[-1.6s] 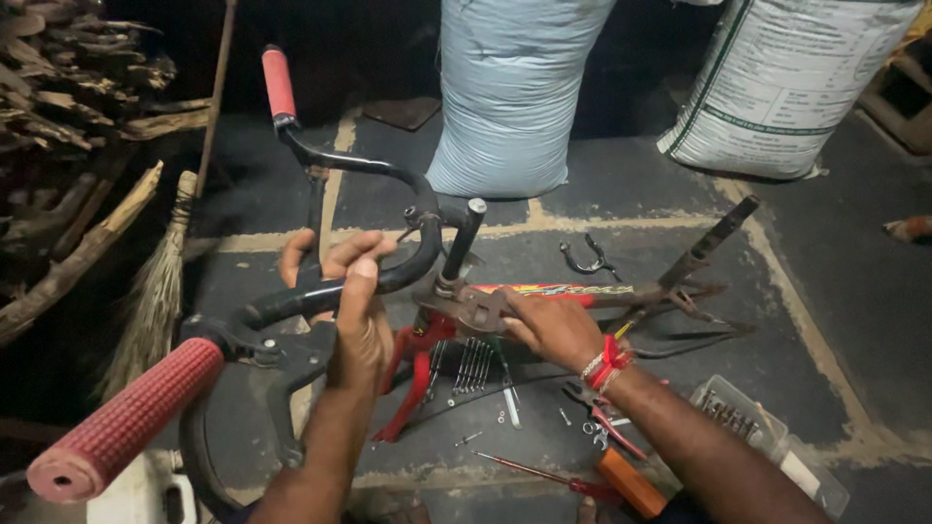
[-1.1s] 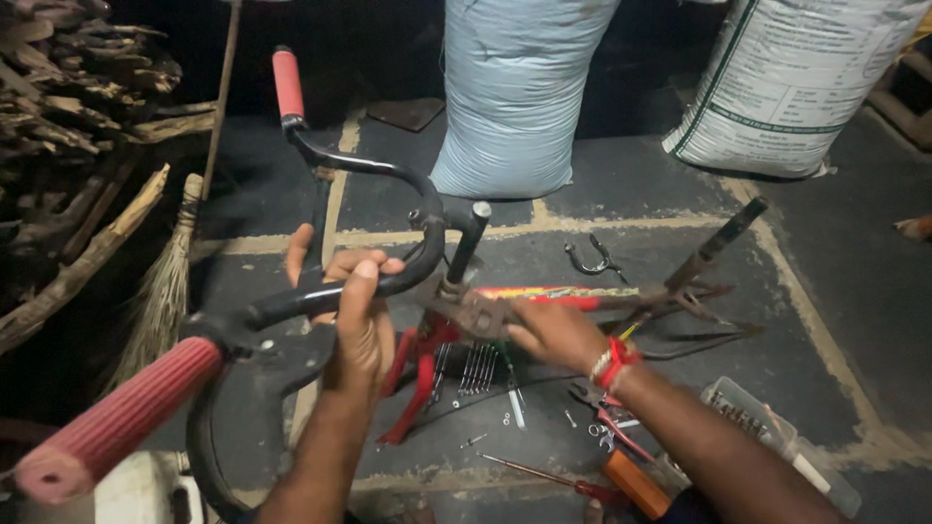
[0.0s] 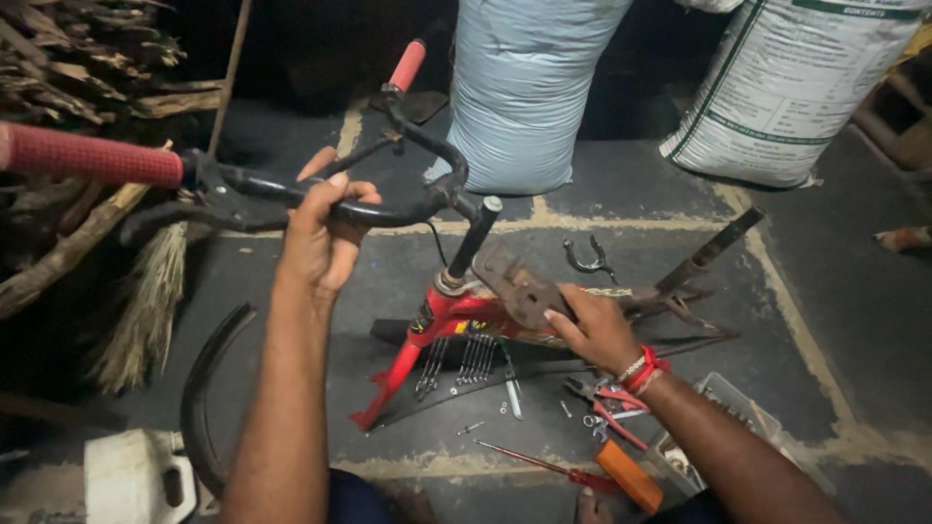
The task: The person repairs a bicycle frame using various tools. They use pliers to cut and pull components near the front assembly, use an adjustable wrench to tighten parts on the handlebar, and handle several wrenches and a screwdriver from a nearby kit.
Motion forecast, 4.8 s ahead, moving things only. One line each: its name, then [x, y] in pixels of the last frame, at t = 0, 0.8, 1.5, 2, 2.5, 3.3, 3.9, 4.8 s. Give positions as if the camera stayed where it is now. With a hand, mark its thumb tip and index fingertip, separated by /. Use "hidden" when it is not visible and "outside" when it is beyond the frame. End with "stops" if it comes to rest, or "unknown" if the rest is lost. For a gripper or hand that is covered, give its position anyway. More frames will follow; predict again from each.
rusty pipe wrench: [532, 298] [496, 336] [476, 327] [495, 312] [501, 303] [498, 314] [519, 323] [510, 290]
red bicycle frame with black handlebar: [441, 306] [432, 309] [429, 318] [433, 323] [438, 317] [442, 312] stops
left hand: [337, 181]/[334, 150] [310, 201]/[321, 194] [305, 225]/[307, 219] [311, 232]/[308, 231] [312, 231]/[309, 226] [314, 233]/[317, 236] [311, 226]/[315, 220] [311, 238]/[317, 235]
right hand: [550, 317]/[553, 289] [514, 357]/[517, 325] [502, 353]/[504, 320] [523, 318]/[524, 300] [522, 310]/[517, 285] [516, 327]/[520, 307] [516, 340]/[487, 353] [510, 322]/[504, 338]

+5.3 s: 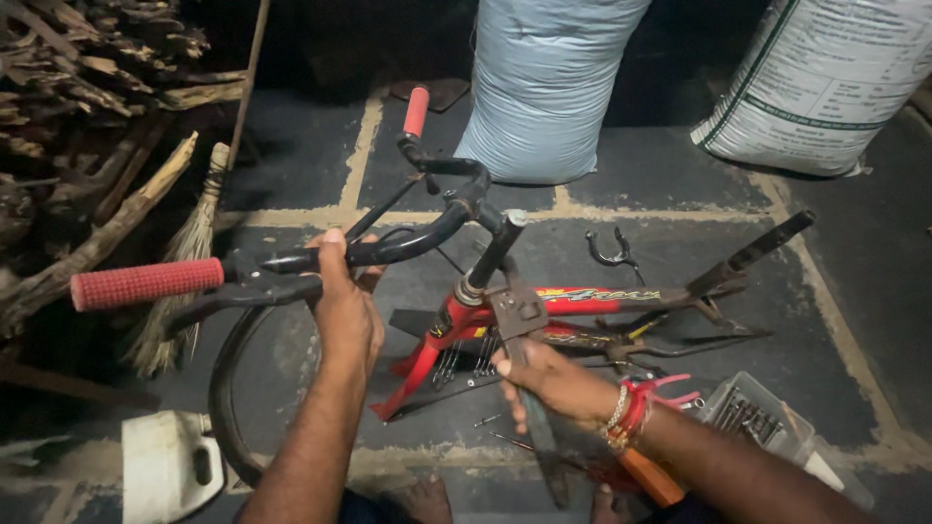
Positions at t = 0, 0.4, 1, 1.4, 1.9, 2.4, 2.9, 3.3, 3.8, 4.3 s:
rusty pipe wrench: [518, 316] [524, 302] [548, 290] [574, 254] [581, 267] [601, 254] [573, 241] [563, 217] [543, 182] [535, 172]
red bicycle frame with black handlebar: [459, 310] [462, 311] [463, 316] [464, 305] [460, 297] [460, 306] [483, 335] stops
left hand: [329, 238]/[333, 231] [328, 240]/[339, 232] [311, 256]/[374, 249] [333, 225]/[386, 230] [316, 222]/[380, 221] [341, 250]/[372, 243] [467, 252]/[502, 238] [530, 218]/[488, 127] [544, 205]/[541, 194] [536, 181]/[546, 195]
right hand: [500, 363]/[502, 367] [524, 348]/[536, 352] [541, 312]/[544, 333] [567, 291]/[579, 301] [575, 306]/[593, 307] [577, 288]/[600, 299] [562, 278]/[563, 288] [552, 265]/[549, 270] [519, 241]/[526, 241] [531, 241]/[541, 218]

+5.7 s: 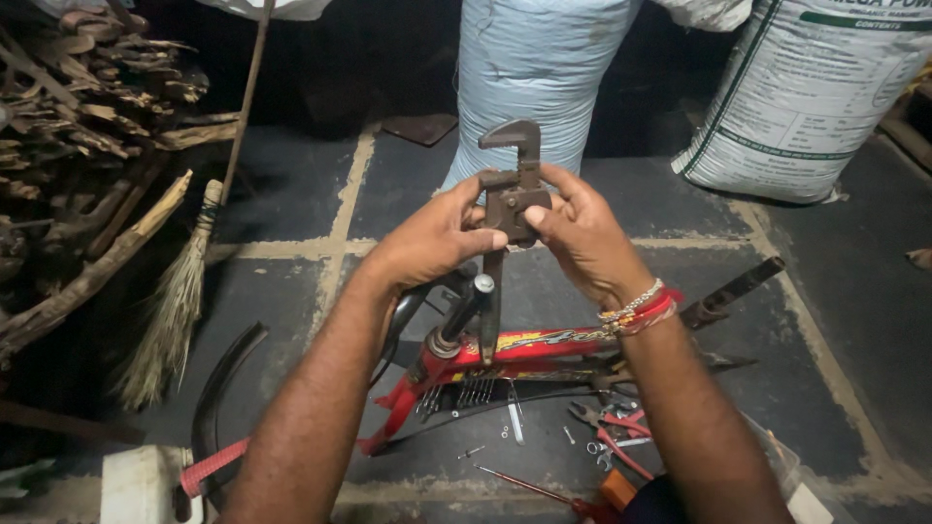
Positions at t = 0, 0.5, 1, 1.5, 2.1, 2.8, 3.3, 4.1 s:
right hand: [529, 213]/[527, 170] [523, 219]/[532, 171] [524, 223]/[530, 162] [529, 227]/[543, 160] [539, 223]/[547, 157] [538, 237]/[555, 169] [545, 227]/[547, 164] [547, 215]/[556, 169]

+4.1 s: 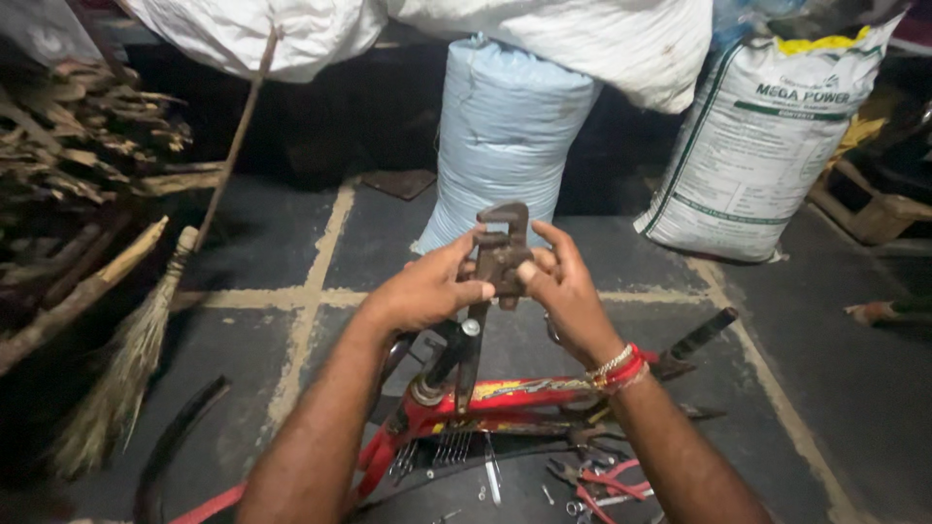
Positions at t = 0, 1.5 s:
right hand: [523, 270]/[529, 228] [510, 276]/[509, 227]

